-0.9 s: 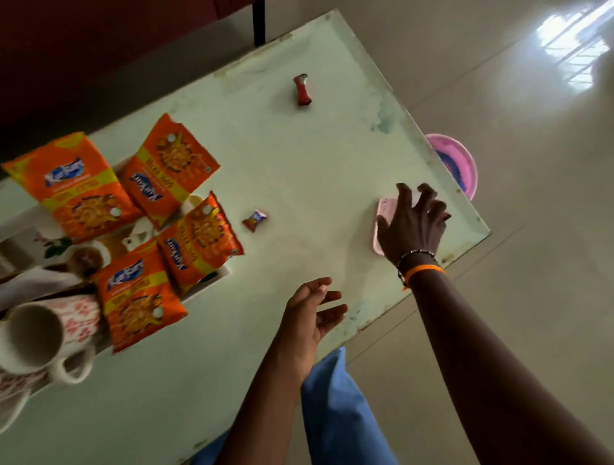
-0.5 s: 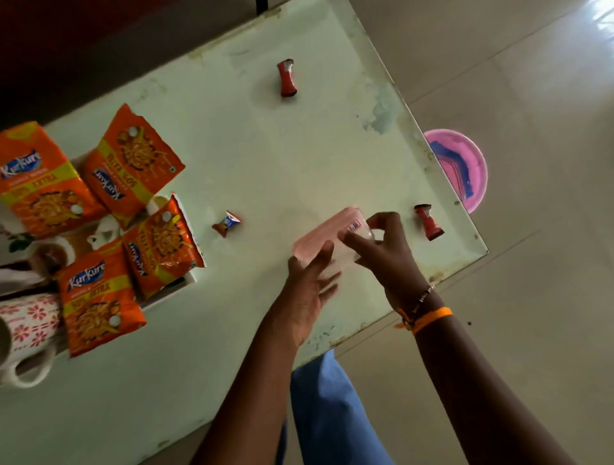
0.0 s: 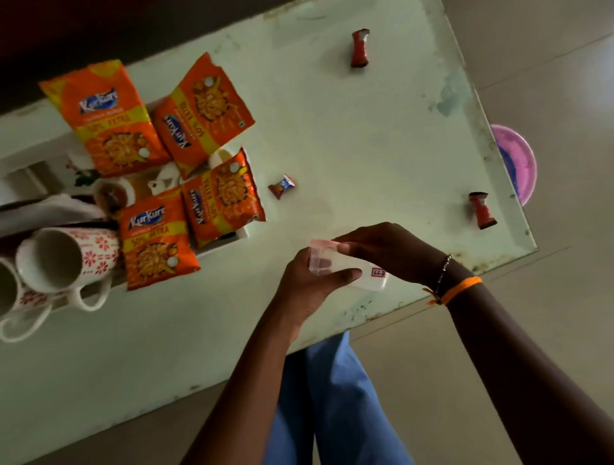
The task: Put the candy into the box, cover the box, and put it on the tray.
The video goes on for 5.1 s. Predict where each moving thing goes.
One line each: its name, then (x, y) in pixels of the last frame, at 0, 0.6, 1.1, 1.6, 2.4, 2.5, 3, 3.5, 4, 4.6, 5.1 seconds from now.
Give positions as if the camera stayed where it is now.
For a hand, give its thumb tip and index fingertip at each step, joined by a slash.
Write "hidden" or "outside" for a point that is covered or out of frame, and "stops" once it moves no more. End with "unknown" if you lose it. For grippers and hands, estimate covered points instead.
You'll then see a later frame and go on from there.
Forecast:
clear plastic box: (349, 268) (288, 288) (291, 287) (345, 247) (361, 200) (357, 192) (337, 167) (332, 176) (300, 271) (130, 334) (31, 367)
pink box lid: (341, 247) (351, 228) (352, 232) (352, 232) (352, 232) (352, 232) (352, 232) (352, 232) (342, 222) (201, 280) (52, 339)
small brown and blue candy: (282, 186) (282, 186) (300, 193) (355, 244) (351, 189) (351, 182) (349, 149) (341, 163) (312, 259) (155, 326) hidden
red wrapped candy: (483, 210) (483, 210) (483, 210) (483, 210) (365, 188) (367, 190) (345, 164) (339, 178) (308, 273) (143, 337) hidden
red wrapped candy: (360, 48) (360, 48) (360, 48) (360, 48) (360, 48) (360, 48) (364, 42) (326, 180) (292, 274) (116, 346) hidden
left hand: (357, 270)/(344, 249) (298, 318)/(260, 272) (299, 316)/(262, 271) (355, 279)/(314, 228) (384, 215)/(350, 172) (378, 209)/(343, 165) (357, 188)/(304, 152) (352, 193)/(304, 157) (309, 301)/(271, 245) (143, 374)/(104, 302) (23, 402)/(0, 302)
right hand: (335, 244)/(327, 245) (361, 205)/(358, 197) (297, 191)/(294, 188) (384, 215)/(383, 209) (383, 188)/(376, 183) (386, 160)/(373, 162) (351, 78)/(353, 50) (377, 175)/(361, 168) (323, 243)/(345, 196) (180, 302)/(222, 265) (54, 388)/(48, 308)

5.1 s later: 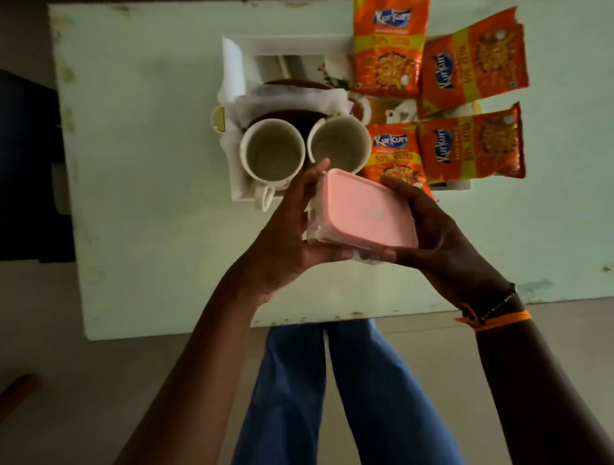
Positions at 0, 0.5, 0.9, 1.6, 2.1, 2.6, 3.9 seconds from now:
clear plastic box: (353, 230) (351, 206) (346, 165) (300, 40) (290, 67) stops
pink box lid: (369, 212) (348, 203) (345, 163) (299, 35) (290, 62) stops
left hand: (355, 257)/(330, 162) (299, 158)/(326, 168) (290, 114)/(318, 131) (251, 49)/(255, 23) (244, 75)/(254, 47) (262, 64)/(239, 15) (408, 237)/(396, 182)
right hand: (380, 254)/(383, 182) (355, 249)/(356, 162) (389, 101)/(351, 142) (342, 45)/(338, 41) (333, 69)/(324, 60) (343, 51)/(347, 38) (436, 194)/(430, 195)

